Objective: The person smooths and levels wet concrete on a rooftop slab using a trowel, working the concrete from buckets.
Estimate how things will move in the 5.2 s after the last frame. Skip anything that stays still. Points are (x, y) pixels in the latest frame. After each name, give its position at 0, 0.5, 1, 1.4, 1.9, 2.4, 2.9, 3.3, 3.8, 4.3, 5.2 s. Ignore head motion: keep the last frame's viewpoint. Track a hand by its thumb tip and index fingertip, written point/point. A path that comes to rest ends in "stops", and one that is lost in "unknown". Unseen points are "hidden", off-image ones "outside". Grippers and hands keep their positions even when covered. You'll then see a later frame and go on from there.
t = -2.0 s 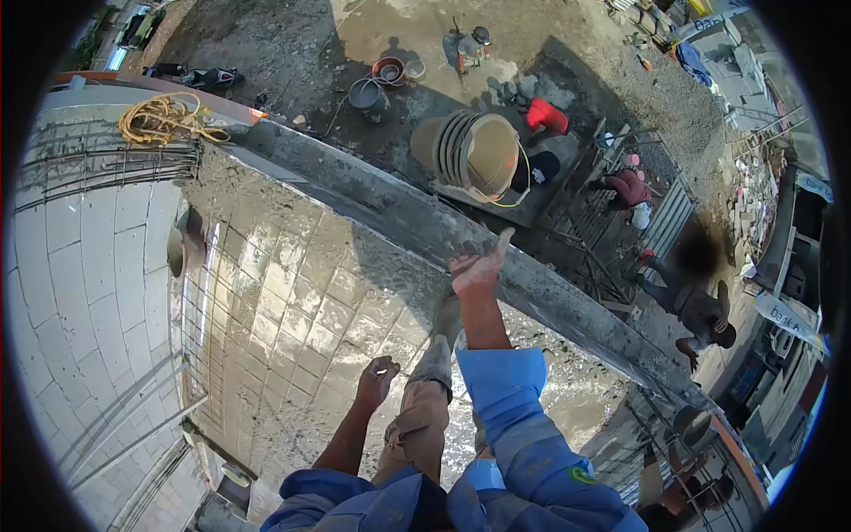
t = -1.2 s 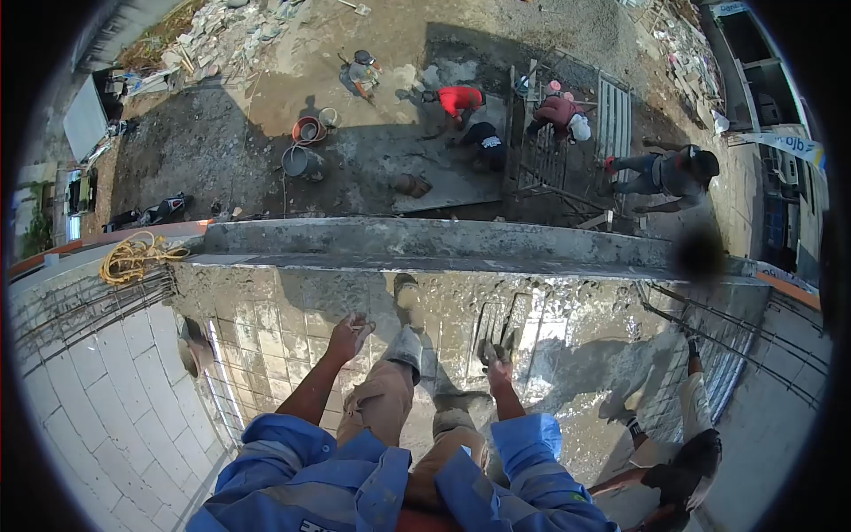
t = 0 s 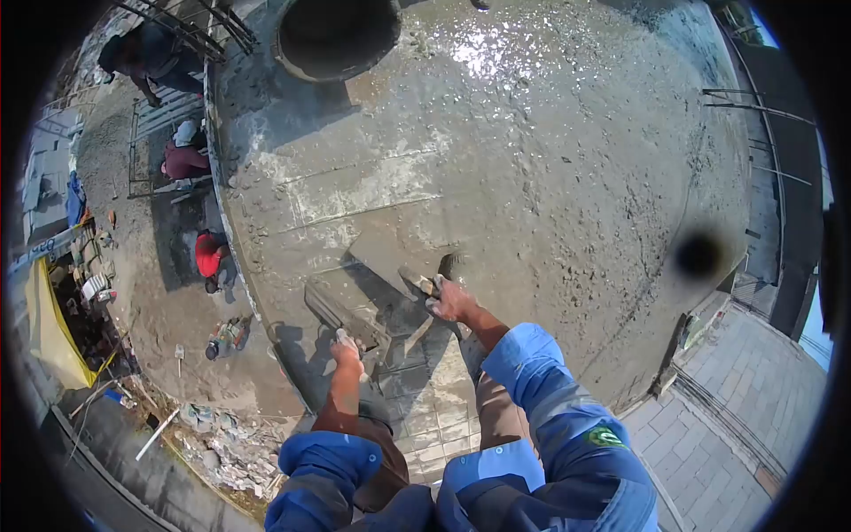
long trowel with wooden handle: (402, 271) (562, 290) (644, 204) (628, 110) (592, 127) (640, 172) (659, 234) (657, 285) (639, 350) (625, 375) (639, 134)
cement-coated metal trowel: (344, 319) (300, 321) (511, 201) (573, 189) (581, 192) (583, 212) (612, 258) (615, 301) (610, 358) (615, 305) (586, 165)
left hand: (335, 329)/(345, 330) (324, 311)/(323, 326) (540, 197)/(531, 218) (593, 183)/(580, 192) (587, 217)/(578, 216) (606, 217)/(592, 207) (631, 266)/(618, 256) (628, 310)/(619, 300) (620, 358)/(613, 348) (633, 306)/(622, 298) (609, 169)/(592, 161)
right hand: (428, 303)/(440, 286) (564, 313)/(561, 305) (648, 219)/(641, 219) (637, 122)/(633, 123) (592, 140)/(593, 139) (639, 181)/(640, 177) (654, 240)/(653, 240) (651, 290)/(652, 289) (635, 349)/(631, 355) (621, 379)/(618, 379) (638, 144)/(636, 141)

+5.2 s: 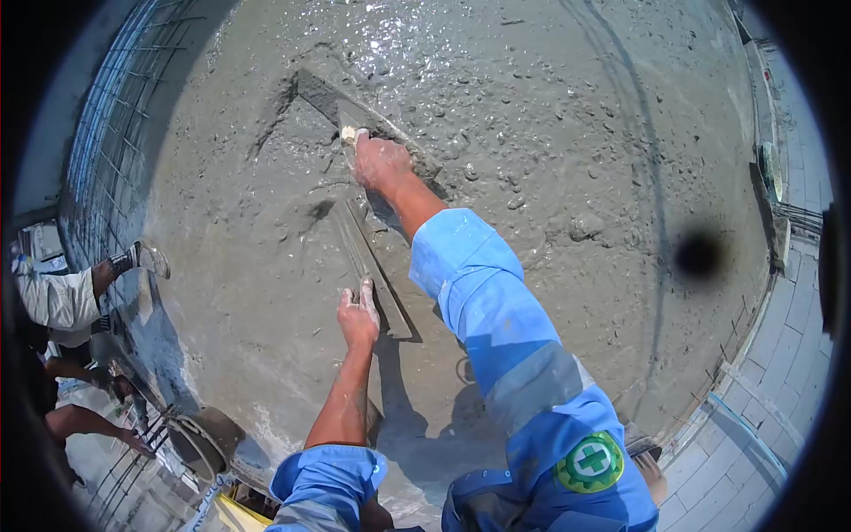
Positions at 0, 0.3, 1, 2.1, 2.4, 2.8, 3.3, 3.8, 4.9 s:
long trowel with wooden handle: (362, 125) (467, 88) (697, 198) (655, 384) (519, 265) (286, 182) (360, 123) (563, 133) (685, 405)
cement-coated metal trowel: (371, 270) (492, 232) (646, 293) (427, 421) (309, 399) (281, 340) (402, 286) (542, 307) (613, 434)
left hand: (367, 281)/(347, 291) (488, 234)/(453, 242) (650, 300)/(630, 291) (425, 447)/(394, 441) (291, 416)/(291, 421) (269, 348)/(273, 360) (392, 278)/(371, 282) (548, 315)/(520, 313) (635, 442)/(614, 445)
right hand: (365, 159)/(371, 146) (485, 124)/(492, 114) (702, 214)/(702, 218) (654, 427)/(666, 416) (515, 341)/(534, 315) (246, 229)/(264, 214) (350, 162)/(362, 141) (576, 172)/(587, 161) (708, 413)/(705, 417)

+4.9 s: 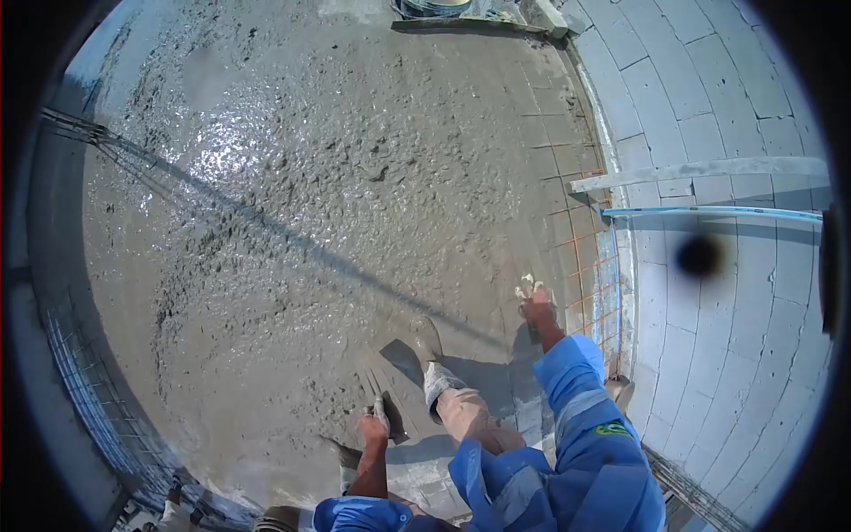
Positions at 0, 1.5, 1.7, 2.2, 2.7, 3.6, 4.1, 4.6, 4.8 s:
long trowel with wooden handle: (524, 283) (324, 462) (328, 478) (332, 500) (348, 523) stops
cement-coated metal trowel: (379, 396) (370, 527) (379, 531) (389, 517) (400, 520) stops
stack of cement-coated buckets: (278, 520) (278, 520) (278, 520) (278, 520) (278, 520) (275, 523) outside outside outside
left hand: (379, 400)/(372, 408) outside outside outside (408, 529)/(411, 529) outside outside outside outside
right hand: (519, 291)/(528, 293) (351, 471)/(345, 460) (354, 479)/(352, 466) (345, 499)/(337, 490) (365, 520)/(363, 515) (292, 511)/(289, 504) outside/(296, 531) outside outside

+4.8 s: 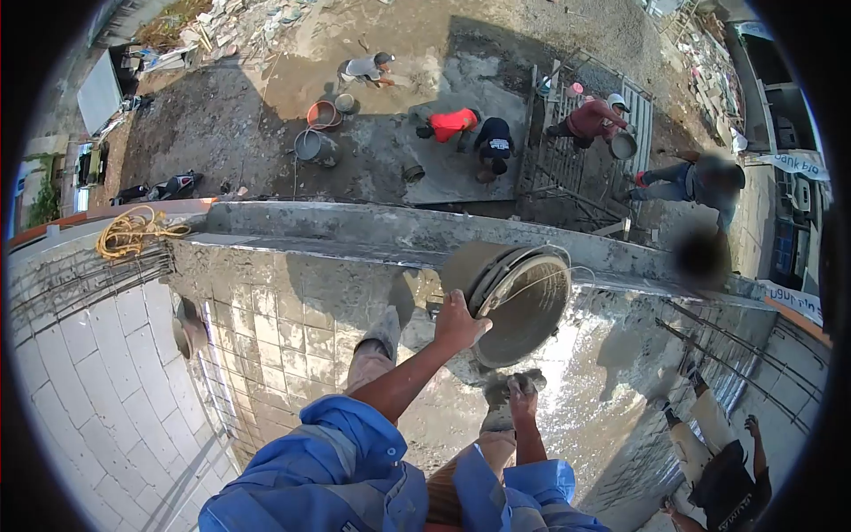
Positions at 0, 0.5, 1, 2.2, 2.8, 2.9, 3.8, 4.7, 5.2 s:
stack of cement-coated buckets: (507, 301) (397, 177) (347, 159) hidden hidden hidden hidden hidden hidden
cement-coated bucket with wire handle: hidden hidden hidden hidden (682, 478) (682, 478) (446, 521) (309, 527) (388, 531)
left hand: (486, 322)/(459, 298) (371, 194)/(343, 186) (312, 249)/(285, 230) (396, 414)/(382, 387) (507, 457)/(517, 438) (506, 463)/(515, 445) (447, 490)/(439, 485) (316, 512)/(323, 506) (402, 520)/(407, 512)
right hand: (510, 380)/(513, 377) (479, 361)/(485, 359) (470, 379)/(473, 377) outside (563, 512)/(561, 501) (590, 500)/(588, 491) outside (278, 507)/(273, 501) (368, 526)/(364, 523)

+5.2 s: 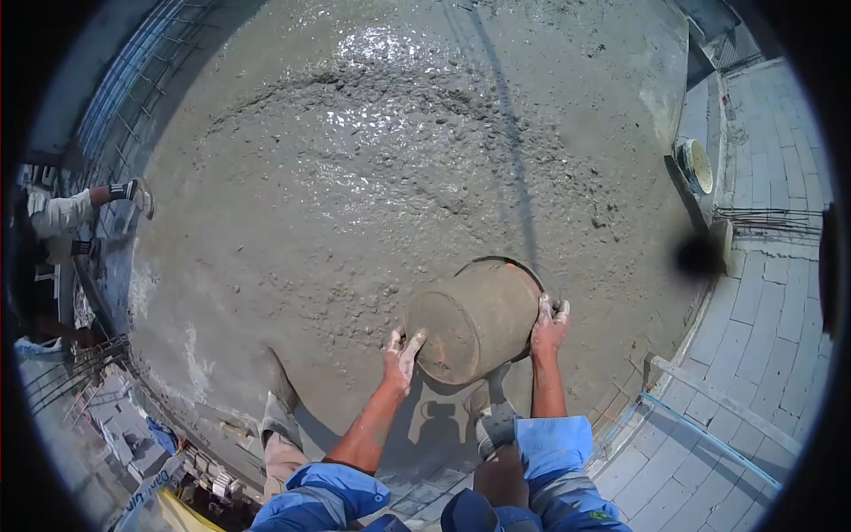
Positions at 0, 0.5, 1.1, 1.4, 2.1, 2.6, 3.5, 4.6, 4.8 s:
cement-coated bucket with wire handle: (475, 321) (174, 369) (207, 394) (214, 387) (214, 387) (214, 387) (214, 387) hidden hidden
cement-coated bucket with wire handle: hidden hidden (62, 341) (90, 298) (339, 343) (578, 381) (409, 392) (211, 393) (211, 393)
left hand: (417, 327)/(405, 317) (182, 394)/(190, 391) (227, 420)/(239, 426) (223, 426)/(223, 435) (350, 318)/(370, 312) (556, 359)/(553, 355) (338, 404)/(355, 392) (225, 453)/(240, 449) (229, 448)/(239, 450)
right hand: (543, 296)/(549, 301) (166, 371)/(170, 357) (164, 376)/(170, 358) (81, 325)/(83, 304) (344, 438)/(355, 412) (604, 416)/(607, 415) (454, 408)/(461, 399) (238, 443)/(231, 424) (212, 427)/(212, 417)

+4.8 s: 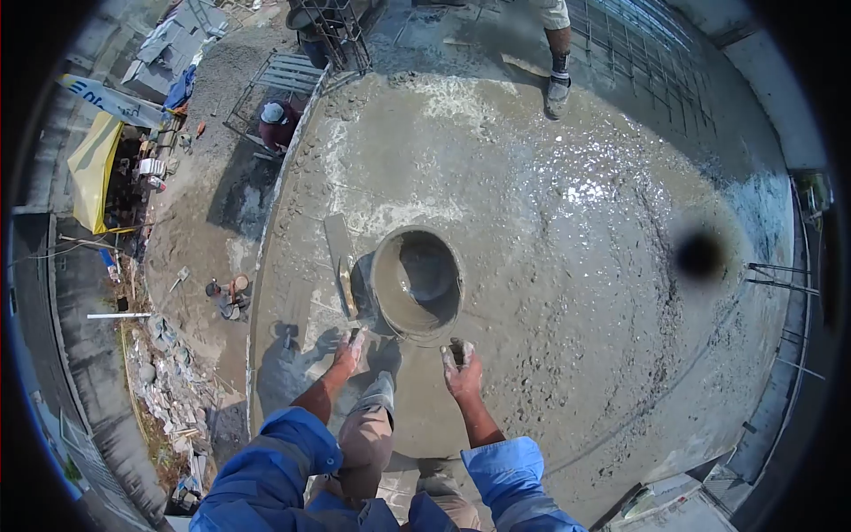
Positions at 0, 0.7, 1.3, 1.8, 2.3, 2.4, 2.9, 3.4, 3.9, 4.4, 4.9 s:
orange bucket with yellow handle: hidden hidden (518, 74) (669, 384) (480, 509) (465, 521) outside outside (491, 404) (380, 293) (374, 301)
left hand: (362, 332)/(350, 332) (447, 385)/(427, 380) (464, 365)/(465, 366) (489, 386)/(489, 391) (481, 475)/(477, 479) (471, 492)/(466, 496) outside (493, 530)/(491, 519) (415, 368)/(427, 372) (329, 343)/(345, 349) (333, 335)/(347, 330)
right hand: (444, 352)/(453, 345) (548, 424)/(548, 422) (540, 172)/(543, 169) (654, 409)/(632, 406) outside outside outside outside (508, 457)/(515, 452) (399, 374)/(402, 344) (516, 224)/(532, 213)

